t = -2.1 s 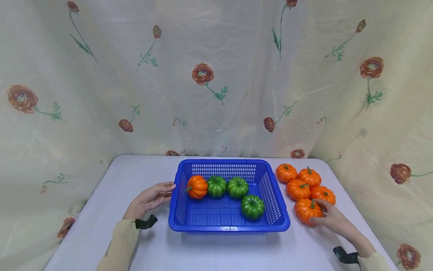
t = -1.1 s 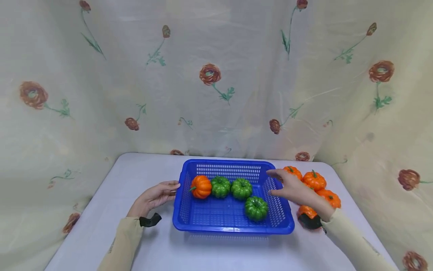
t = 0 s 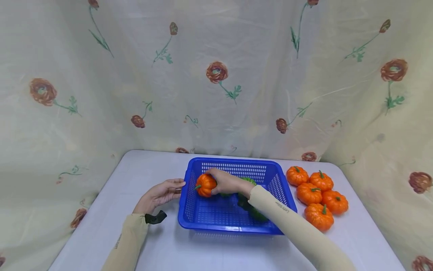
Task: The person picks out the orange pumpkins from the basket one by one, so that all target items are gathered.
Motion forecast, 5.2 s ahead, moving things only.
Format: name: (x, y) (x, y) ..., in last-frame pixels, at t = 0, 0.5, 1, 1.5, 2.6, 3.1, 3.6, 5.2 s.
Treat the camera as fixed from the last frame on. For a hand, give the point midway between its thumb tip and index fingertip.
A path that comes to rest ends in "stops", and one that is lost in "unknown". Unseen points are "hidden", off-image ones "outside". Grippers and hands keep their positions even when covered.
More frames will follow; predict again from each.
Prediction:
orange pumpkin: (206, 185) (205, 188) (221, 190) (281, 194) (347, 224) stops
left hand: (193, 179) (193, 179) (193, 179) (193, 180) (193, 180) (181, 189) (197, 141) (276, 193)
right hand: (213, 180) (212, 183) (228, 185) (288, 190) (348, 219) (342, 193) (287, 157) (326, 195)

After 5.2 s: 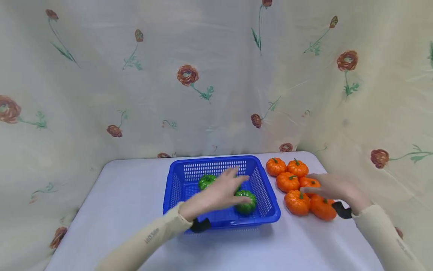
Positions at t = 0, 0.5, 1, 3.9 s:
orange pumpkin: (323, 207) (322, 205) (319, 204) (249, 180)
orange pumpkin: (298, 202) (291, 202) outside (221, 171)
orange pumpkin: (309, 183) (309, 183) (309, 183) (316, 206)
left hand: (253, 184) (314, 204) outside unknown
right hand: (301, 181) (319, 197) (314, 197) (310, 200)

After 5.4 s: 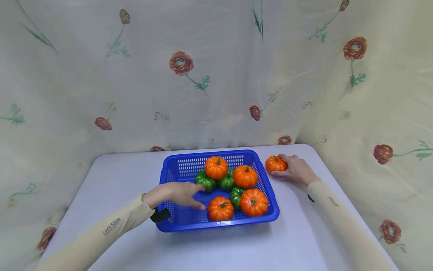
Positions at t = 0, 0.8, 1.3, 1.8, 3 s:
orange pumpkin: (275, 165) (284, 250) hidden hidden (186, 209)
orange pumpkin: hidden (303, 256) (266, 226) (230, 195) (222, 188)
left hand: (213, 194) (252, 231) outside unknown
right hand: (277, 163) (286, 229) unknown

